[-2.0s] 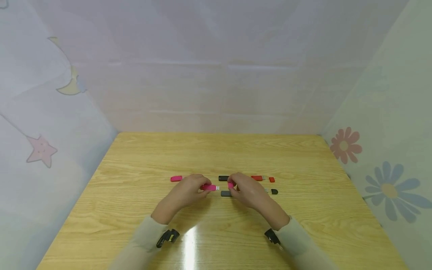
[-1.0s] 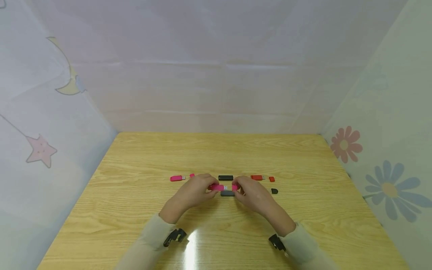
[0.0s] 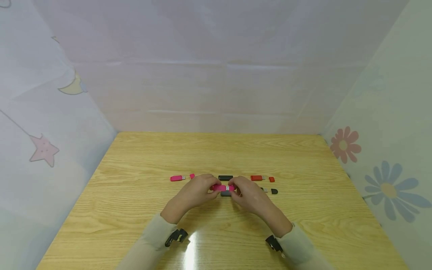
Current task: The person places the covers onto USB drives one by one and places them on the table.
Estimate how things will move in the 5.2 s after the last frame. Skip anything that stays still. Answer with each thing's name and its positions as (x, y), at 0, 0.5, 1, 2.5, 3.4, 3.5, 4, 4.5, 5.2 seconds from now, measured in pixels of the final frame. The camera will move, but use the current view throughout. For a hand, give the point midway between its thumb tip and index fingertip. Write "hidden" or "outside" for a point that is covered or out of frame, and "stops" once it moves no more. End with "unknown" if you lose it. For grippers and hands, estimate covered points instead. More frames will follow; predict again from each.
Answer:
pink USB drive: (221, 188) (223, 188) (224, 188) (215, 188) (200, 191) (198, 191) (188, 193) (183, 194) (179, 193)
pink USB cap: (232, 188) (230, 188) (231, 188) (221, 189) (206, 191) (204, 191) (195, 193) (189, 194) (184, 193)
left hand: (224, 192) (226, 191) (228, 192) (218, 191) (204, 195) (202, 195) (192, 197) (185, 197) (183, 195)
right hand: (234, 191) (233, 191) (234, 191) (223, 191) (208, 194) (206, 194) (197, 196) (193, 197) (189, 195)

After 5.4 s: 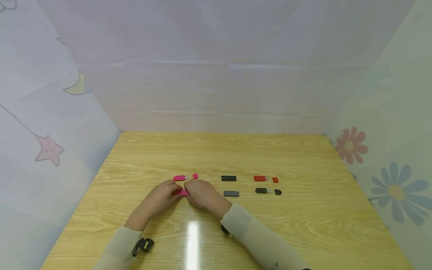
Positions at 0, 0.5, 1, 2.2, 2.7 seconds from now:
left hand: (186, 195) (186, 195) (184, 193) (186, 179) (185, 181)
right hand: (192, 195) (191, 194) (197, 194) (199, 180) (199, 178)

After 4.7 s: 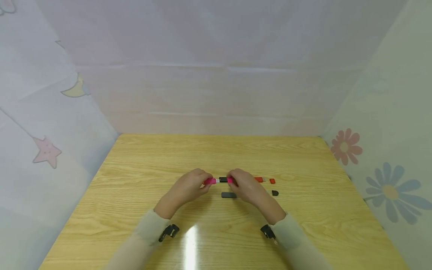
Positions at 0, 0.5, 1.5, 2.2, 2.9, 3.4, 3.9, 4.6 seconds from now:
pink USB drive: (211, 181) (217, 183) (221, 184) (223, 184) (224, 185) (225, 185) stops
left hand: (215, 184) (221, 186) (226, 186) (227, 187) (228, 187) stops

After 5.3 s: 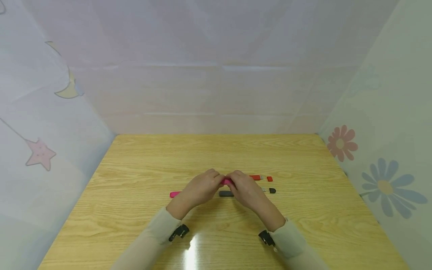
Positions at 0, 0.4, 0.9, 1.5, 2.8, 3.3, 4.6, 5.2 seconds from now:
pink USB drive: (225, 181) (225, 180) (218, 179) (208, 178) (193, 177) (188, 177) (180, 177) (179, 176)
pink USB cap: (231, 182) (230, 181) (224, 179) (214, 177) (198, 177) (194, 176) (185, 177) (183, 176)
left hand: (229, 184) (227, 183) (221, 182) (211, 180) (195, 179) (191, 180) (183, 179) (182, 179)
right hand: (230, 184) (229, 183) (224, 181) (215, 180) (199, 180) (195, 179) (187, 178) (186, 178)

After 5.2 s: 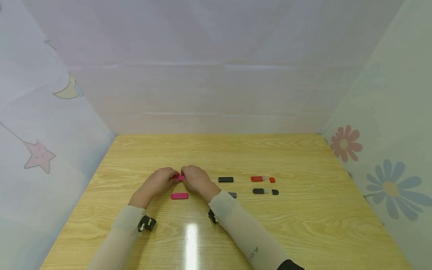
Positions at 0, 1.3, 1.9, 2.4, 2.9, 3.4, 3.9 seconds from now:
left hand: (183, 180) (182, 180) (181, 180) (183, 178) (192, 180) (204, 185) (213, 188)
right hand: (186, 179) (187, 180) (188, 182) (187, 178) (202, 177) (215, 182) (228, 185)

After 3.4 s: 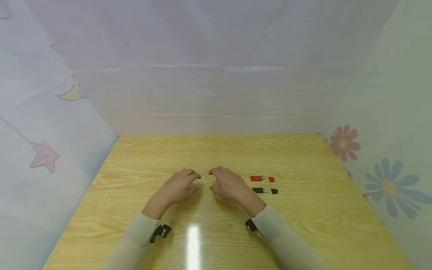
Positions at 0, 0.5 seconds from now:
left hand: (204, 184) (212, 187)
right hand: (214, 181) (228, 184)

